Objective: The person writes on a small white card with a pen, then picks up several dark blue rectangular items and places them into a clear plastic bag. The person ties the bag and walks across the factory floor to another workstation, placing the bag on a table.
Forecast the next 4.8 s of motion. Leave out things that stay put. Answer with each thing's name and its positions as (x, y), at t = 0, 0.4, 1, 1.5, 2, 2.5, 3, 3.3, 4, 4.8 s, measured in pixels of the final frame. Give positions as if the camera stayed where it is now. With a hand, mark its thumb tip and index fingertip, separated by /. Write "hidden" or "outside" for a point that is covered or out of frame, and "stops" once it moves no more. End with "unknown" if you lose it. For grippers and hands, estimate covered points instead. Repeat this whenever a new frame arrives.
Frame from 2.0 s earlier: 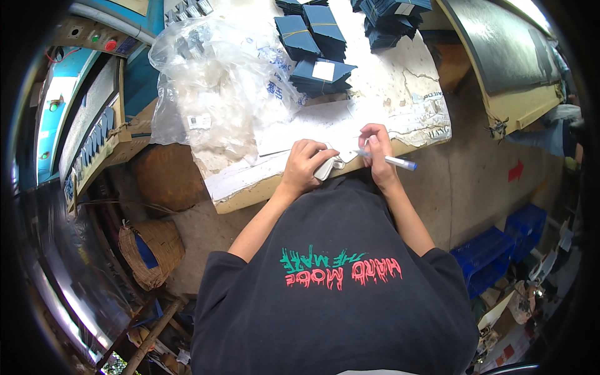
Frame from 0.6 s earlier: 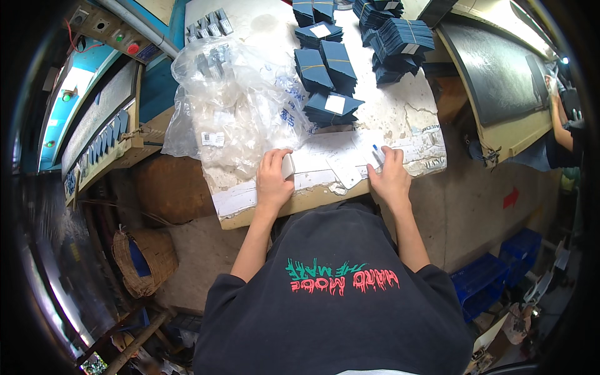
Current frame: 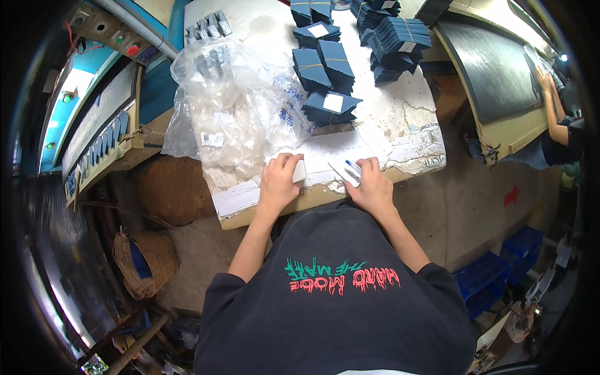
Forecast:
pen with blue cap: (353, 170) (392, 143) (364, 155) (346, 54) outside hidden hidden outside (364, 103) (322, 152)
small white phone-like device: (298, 171) (297, 168) (233, 198) (201, 171) (121, 119) (79, 37) (77, 24) (80, 22) (127, 60) (210, 124)
long white paper strip: (328, 153) (335, 156) (308, 181) (125, 72) hidden hidden hidden hidden hidden hidden
small white card: (345, 169) (388, 129) (395, 133) stops
left hand: (298, 182)/(301, 157) (301, 180)/(297, 144) (262, 216)/(253, 161) (191, 155)/(189, 137) (112, 100)/(111, 98) unknown
right hand: (346, 183)/(360, 161) (381, 155)/(396, 138) (355, 165)/(357, 152) (314, 62)/(305, 47) outside unknown

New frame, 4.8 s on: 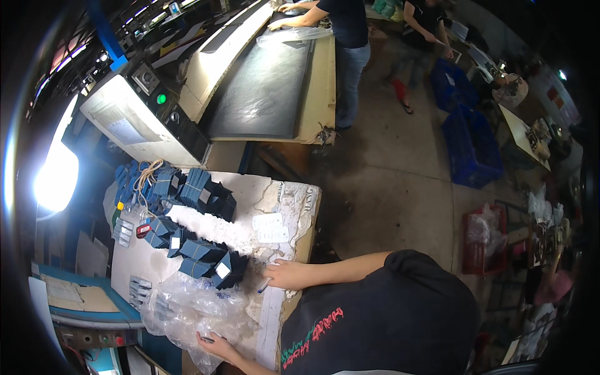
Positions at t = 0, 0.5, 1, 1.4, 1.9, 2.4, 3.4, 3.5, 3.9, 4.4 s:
small white phone-like device: (206, 339) (229, 320) (228, 327) (253, 323) (259, 320) (264, 323) (250, 315) (250, 316) (249, 316) (244, 321)
grey folding card with handwriting: hidden (412, 64) (412, 64) (392, 154) (342, 200) (280, 240) (237, 280) (238, 282) (239, 288) (237, 288)
left hand: (208, 334)/(195, 331) (231, 318)/(217, 317) (233, 324)/(217, 322) (259, 323)/(242, 322) (265, 319)/(248, 320) (263, 316)/(256, 313) (253, 303)/(243, 298) (254, 302)/(244, 297) (257, 303)/(243, 296) (246, 308)/(241, 301)
right hand: (283, 286)/(275, 284) (289, 281)/(283, 278) (366, 200)/(362, 199) (388, 172)/(378, 176) (340, 212)/(328, 215) (284, 245)/(275, 243) (258, 276)/(255, 289) (257, 280)/(257, 296) (259, 290)/(266, 306) (257, 287)/(261, 301)

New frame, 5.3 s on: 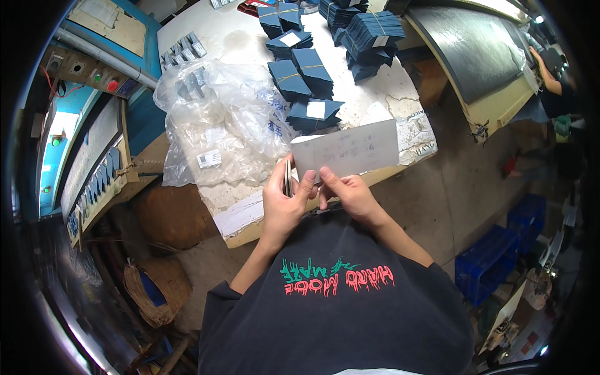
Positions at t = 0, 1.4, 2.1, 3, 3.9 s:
small white phone-like device: (288, 178) (264, 175) (257, 174) (254, 173) (262, 186)
grey folding card with handwriting: (344, 152) (317, 159) (312, 164) (316, 172) (313, 173)
left hand: (310, 170)/(302, 157) (282, 167)/(285, 162) (280, 165)/(278, 163) (273, 163)/(272, 167) (280, 180)/(277, 179)
right hand: (324, 169)/(309, 184) (350, 158)/(344, 153) (346, 164)/(345, 155) (347, 166)/(345, 165) (343, 164)/(343, 163)

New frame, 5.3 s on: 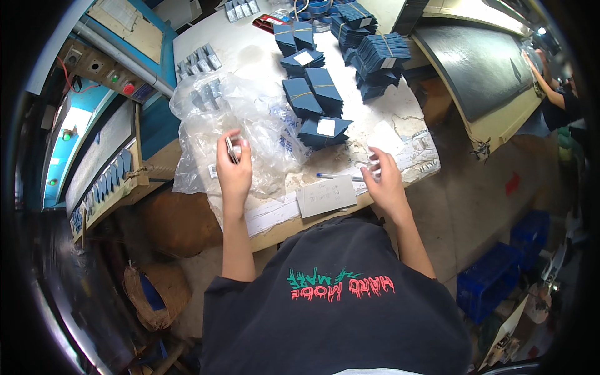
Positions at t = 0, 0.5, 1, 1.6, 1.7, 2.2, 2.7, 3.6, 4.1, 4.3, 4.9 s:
small white phone-like device: (232, 150) (224, 100) (165, 153) (196, 191) (195, 191) (199, 207) (190, 202) (194, 198) (197, 199) (194, 198) (185, 202)
clear plastic bag with blue print: (255, 131) (255, 136) (236, 150) (249, 171) (251, 171) (233, 172) (236, 186) (247, 190) stops
banded bundle of dark blue pieces: (382, 52) (382, 52) (376, 54) (352, 54) (328, 93) (259, 217) (279, 194) (246, 172) stops
banded bundles of dark blue pieces: (379, 77) (379, 77) (379, 77) (379, 77) (379, 77) (379, 77) (379, 77) (375, 59) (369, 59) (369, 58) (291, 106)
left hand: (246, 143)/(239, 131) (237, 96)/(230, 91) (184, 153)/(179, 131) (213, 187)/(213, 182) (209, 184)/(211, 183) (204, 199)/(206, 180) (204, 191)/(203, 179) (203, 198)/(206, 179) (208, 198)/(205, 181) (206, 199)/(199, 177) (208, 205)/(198, 163)
right hand: (364, 169)/(371, 149) (397, 95)/(414, 62) (396, 63)/(382, 31) (356, 96)/(353, 33) (341, 140)/(321, 67) (282, 240)/(253, 182) (310, 213)/(271, 172) (358, 73)/(382, 47) (369, 67)/(382, 52) (370, 65)/(382, 52) (319, 115)/(306, 100)

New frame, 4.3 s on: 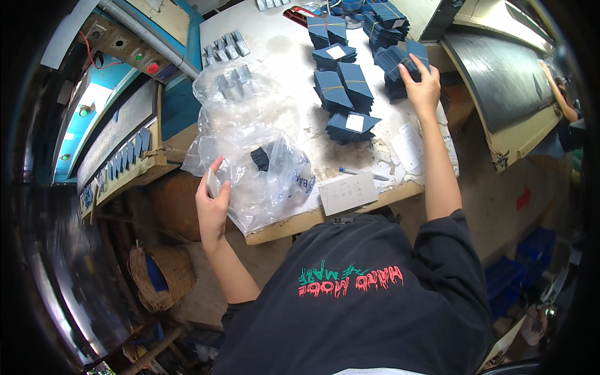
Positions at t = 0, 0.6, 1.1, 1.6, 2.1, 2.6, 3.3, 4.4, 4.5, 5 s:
small white phone-like device: (214, 182) (206, 184) (179, 200) (183, 197) (183, 209) (210, 241) (198, 205) (193, 196) (182, 190) (137, 193)
clear plastic bag with blue print: (266, 183) (270, 183) (260, 191) (267, 185) (257, 187) (273, 180) (262, 189) (256, 182) (252, 182) (245, 181)
banded bundles of dark blue pieces: (401, 59) (342, 94) (300, 188) hidden hidden hidden hidden hidden hidden hidden
banded stack of dark blue pieces: (395, 91) (395, 91) (395, 91) (395, 91) (403, 73) (296, 226) (275, 184) (259, 181) (261, 190) hidden
left hand: (227, 184)/(221, 160) (231, 189)/(224, 146) (201, 203)/(182, 141) (202, 200)/(190, 139) (203, 213)/(189, 151) (239, 250)/(222, 173) (220, 217)/(209, 144) (211, 206)/(200, 140) (204, 202)/(194, 134) (151, 203)/(138, 137)
right hand: (400, 66)/(412, 55) (354, 109)/(340, 93) (304, 208)/(298, 190) (380, 68)/(408, 49) (408, 71)/(419, 64) (304, 209)/(262, 205) (281, 194)/(281, 170) (272, 189)/(270, 172) (270, 204)/(267, 177) (336, 175)/(324, 179)

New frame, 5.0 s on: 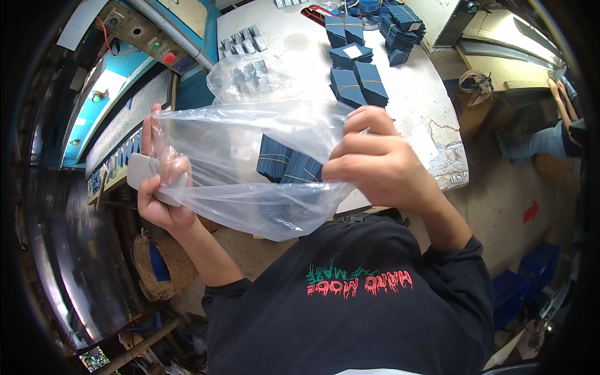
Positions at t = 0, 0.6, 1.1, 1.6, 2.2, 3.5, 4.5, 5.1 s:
small white phone-like device: (147, 175) hidden hidden (268, 200) (280, 176) (257, 175) (263, 188) (280, 185)
clear plastic bag with blue print: (258, 169) (294, 163) (310, 158) (305, 169) (312, 161) (305, 159) (307, 161) (311, 161)
left hand: (160, 186)/(152, 121) (248, 170)/(253, 147) (280, 190)/(273, 158) (252, 178)/(259, 178) (297, 178)/(288, 152) (269, 169)/(278, 164) (279, 176)/(275, 178) (299, 173)/(298, 175)
right hand: (348, 169)/(337, 171) (337, 125)/(329, 124) (297, 171)/(301, 121) (315, 149)/(305, 155) (292, 164)/(290, 175) (291, 175)/(294, 173) (291, 178)/(301, 172) (295, 168)/(291, 162)

